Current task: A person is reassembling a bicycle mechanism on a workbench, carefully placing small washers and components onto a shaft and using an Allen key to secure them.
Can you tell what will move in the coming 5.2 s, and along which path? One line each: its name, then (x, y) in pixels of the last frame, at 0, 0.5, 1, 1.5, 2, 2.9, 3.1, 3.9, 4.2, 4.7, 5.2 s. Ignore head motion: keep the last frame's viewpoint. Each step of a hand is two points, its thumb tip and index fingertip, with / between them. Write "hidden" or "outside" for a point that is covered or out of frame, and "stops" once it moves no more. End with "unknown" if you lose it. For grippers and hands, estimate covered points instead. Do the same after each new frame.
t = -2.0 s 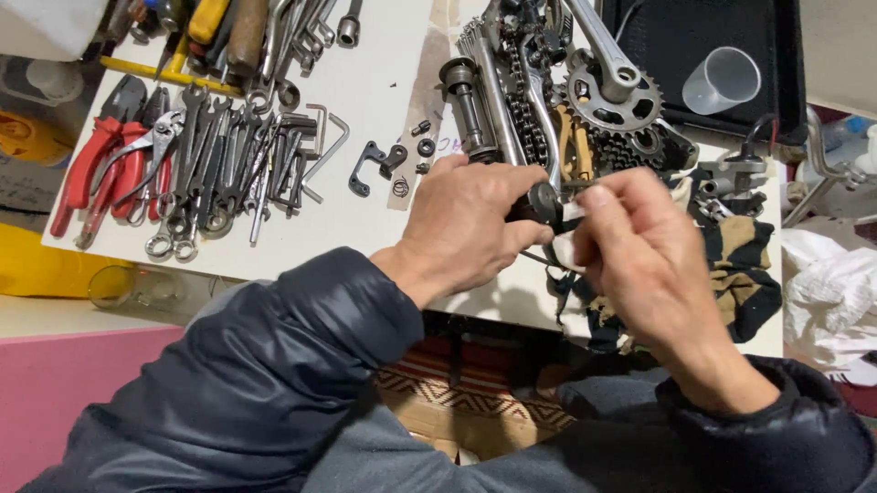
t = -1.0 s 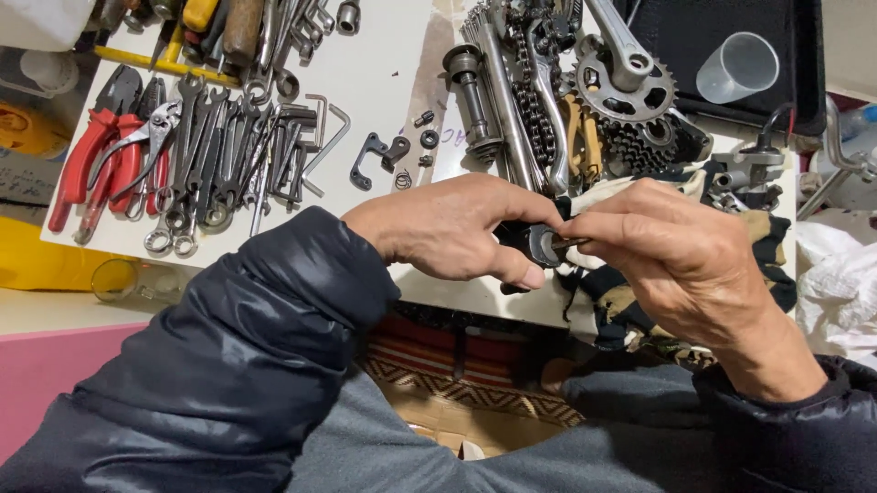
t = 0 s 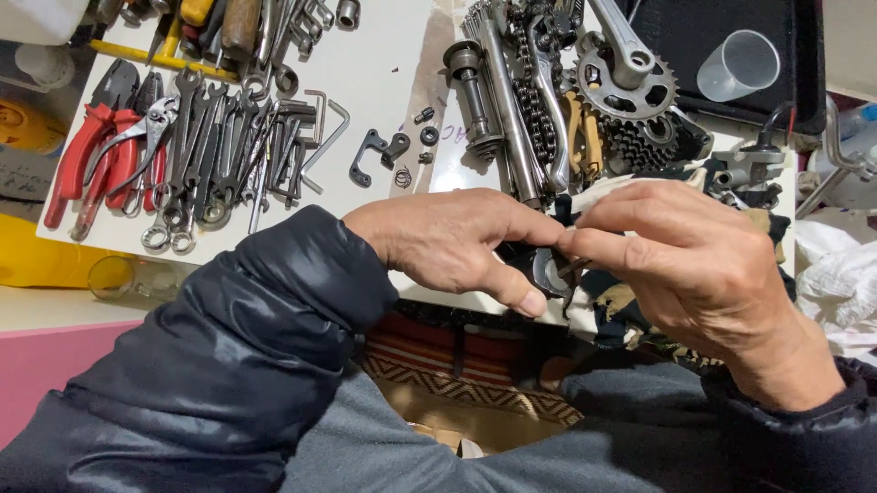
black bicycle brake caliper: (539, 266) (555, 212) (549, 209) (535, 235) (536, 246) (549, 231) (565, 211) (565, 206) (567, 206) (568, 230) (567, 249)
L-shaped steel Allen key: (575, 264) (584, 208) (607, 196) (579, 231) (574, 245) (582, 227) (580, 201) (608, 198) (625, 188) (622, 224) (614, 242)
left hand: (543, 312)/(596, 260) (567, 239)/(551, 207) (571, 240)/(573, 202) (553, 267)/(573, 230) (550, 278)/(576, 232) (565, 259)/(569, 227) (526, 203)/(545, 200) (587, 239)/(594, 197) (598, 237)/(588, 215) (592, 275)/(609, 237) (601, 293)/(599, 280)
right hand: (605, 244)/(568, 241) (595, 215)/(587, 219) (623, 204)/(596, 199) (594, 233)/(575, 215) (592, 233)/(575, 226) (596, 235)/(592, 214) (589, 204)/(571, 223) (623, 205)/(603, 209) (647, 194)/(626, 190) (624, 231)/(607, 217) (615, 240)/(603, 228)

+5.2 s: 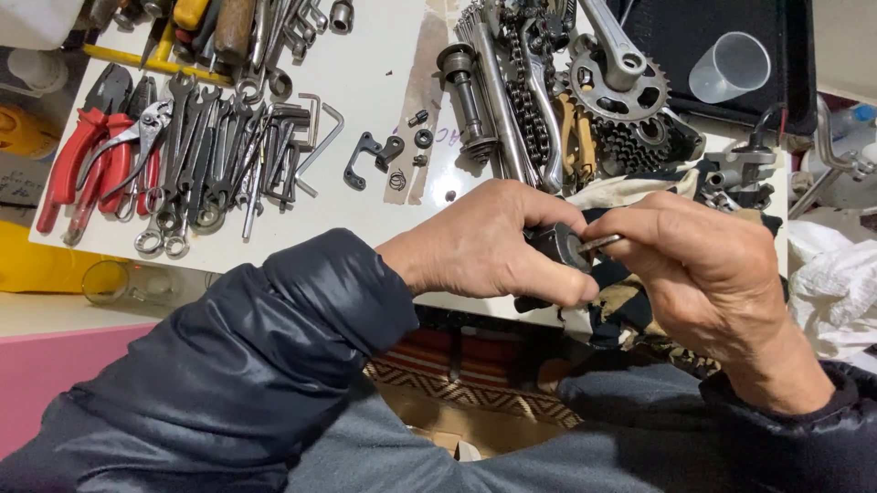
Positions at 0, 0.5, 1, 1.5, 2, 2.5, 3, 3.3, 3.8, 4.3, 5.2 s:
black bicycle brake caliper: (556, 249) (542, 220) (557, 226) (560, 250) (551, 220) (555, 233) (549, 256) (552, 246) (547, 219) (557, 235) (547, 230)
L-shaped steel Allen key: (603, 242) (563, 212) (608, 216) (605, 242) (573, 209) (600, 223) (595, 254) (595, 240) (571, 213) (600, 228) (578, 222)
left hand: (591, 293)/(589, 280) (563, 248)/(528, 213) (585, 266)/(594, 237) (599, 296)/(574, 292) (567, 246)/(537, 211) (592, 278)/(596, 258) (582, 307)/(590, 292) (590, 288)/(576, 285) (560, 237)/(529, 221) (592, 277)/(590, 261) (570, 256)/(548, 249)
right hand: (604, 240)/(592, 229) (578, 212)/(569, 242) (617, 223)/(594, 212) (608, 241)/(593, 227) (588, 212)/(575, 238) (606, 227)/(589, 217) (608, 248)/(585, 245) (600, 242)/(586, 228) (583, 211)/(573, 229) (607, 233)/(593, 219) (586, 231)/(574, 227)

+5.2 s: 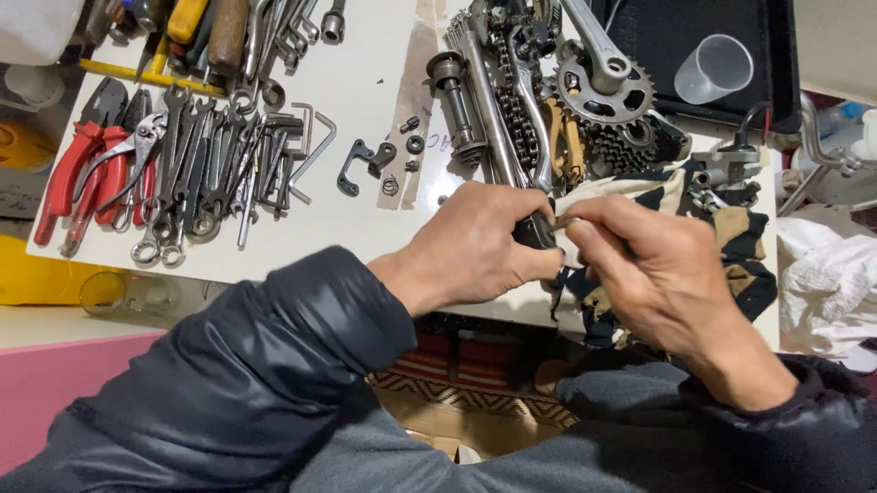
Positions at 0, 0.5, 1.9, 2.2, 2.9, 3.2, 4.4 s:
black bicycle brake caliper: (534, 230) (539, 216) (537, 210) (544, 231) (543, 256) (548, 268) (549, 239)
L-shaped steel Allen key: (565, 222) (569, 212) (576, 195) (590, 213) (584, 255) (582, 264) (587, 229)
left hand: (557, 255)/(536, 249) (560, 242)/(552, 226) (547, 230)/(534, 212) (575, 271)/(579, 254) (579, 305)/(580, 297) (575, 322)/(573, 317) (583, 280)/(573, 271)
right hand: (572, 230)/(561, 226) (585, 215)/(568, 233) (594, 197)/(582, 230) (599, 222)/(582, 211) (594, 255)/(573, 247) (593, 261)/(573, 250) (596, 235)/(582, 221)

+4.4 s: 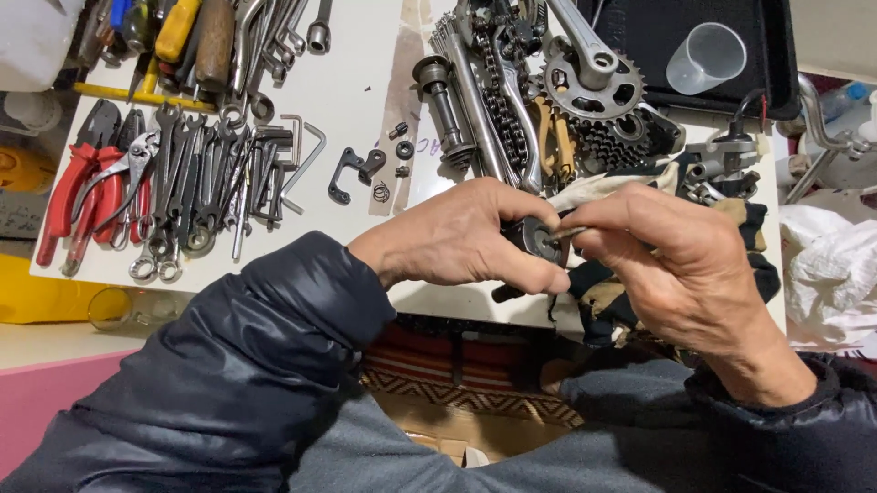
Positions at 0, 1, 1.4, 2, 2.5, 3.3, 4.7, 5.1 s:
black bicycle brake caliper: (532, 242) (526, 263) (533, 229) (530, 245) (529, 275) (536, 230) (542, 279) (530, 244)
L-shaped steel Allen key: (570, 231) (562, 262) (544, 223) (565, 232) (553, 276) (549, 225) (567, 278) (560, 240)
left hand: (566, 283)/(558, 274) (561, 310)/(554, 299) (538, 258)/(516, 224) (563, 285)/(552, 268) (549, 327)/(550, 316) (542, 260)/(518, 229) (567, 333)/(566, 324) (559, 275)/(552, 267)
right hand: (579, 237)/(565, 224) (566, 263)/(559, 253) (553, 220)/(552, 245) (576, 237)/(565, 224) (569, 276)/(549, 261) (558, 222)/(556, 248) (583, 285)/(565, 262) (570, 245)/(569, 240)

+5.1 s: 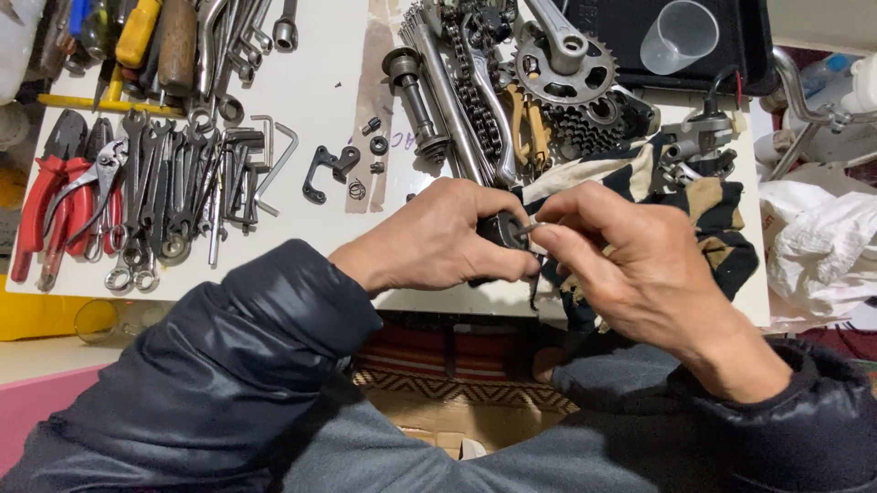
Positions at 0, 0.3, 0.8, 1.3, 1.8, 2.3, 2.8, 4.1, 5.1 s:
black bicycle brake caliper: (502, 234) (509, 216) (508, 220) (511, 254) (517, 225) (483, 224) (447, 207) (470, 227) (464, 190)
L-shaped steel Allen key: (530, 229) (522, 211) (539, 209) (537, 251) (526, 222) (525, 179) (542, 176) (525, 193) hidden
left hand: (531, 265)/(526, 257) (518, 243)/(491, 215) (546, 250)/(547, 232) (550, 298)/(559, 283) (522, 250)/(499, 216) (532, 239)/(492, 244) (442, 157)/(472, 166) (465, 174)/(515, 195) (447, 140)/(474, 173)
right hand: (540, 233)/(540, 228) (529, 206)/(528, 234) (550, 219)/(536, 206) (552, 248)/(537, 238) (539, 217)/(533, 240) (548, 167)/(542, 195) (537, 140)/(536, 164) (525, 176)/(518, 196) (431, 262)/(459, 254)

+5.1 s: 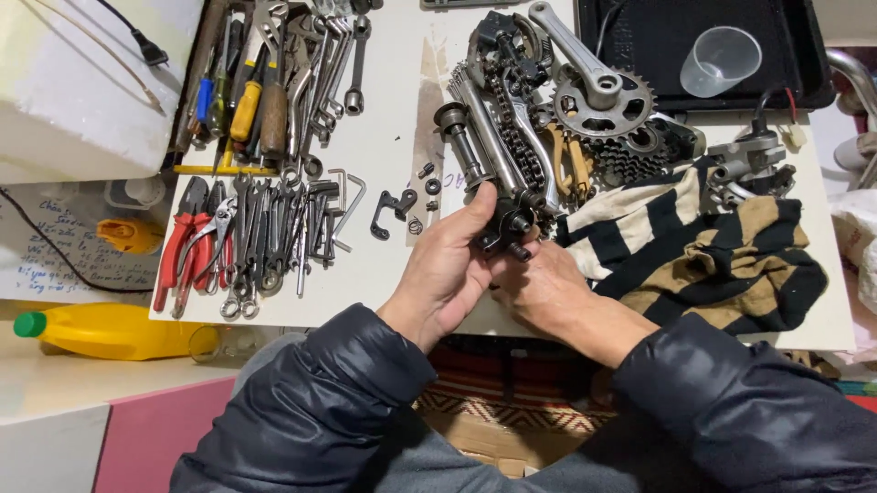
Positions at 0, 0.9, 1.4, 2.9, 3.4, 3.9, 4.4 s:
black bicycle brake caliper: (507, 225) (504, 226) (503, 224) (484, 253) (459, 264) (455, 268) (449, 274)
left hand: (489, 184)/(516, 208) (486, 186)/(510, 211) (486, 190)/(517, 207) (468, 227)/(486, 244) (445, 263)/(446, 246) (451, 280)/(444, 253) (407, 262)/(400, 232)
right hand: (483, 288)/(508, 280) (518, 220)/(527, 218) (523, 220)/(533, 230) (495, 288)/(487, 214) (476, 290)/(457, 237) (471, 292)/(454, 237) (558, 205)/(555, 163)

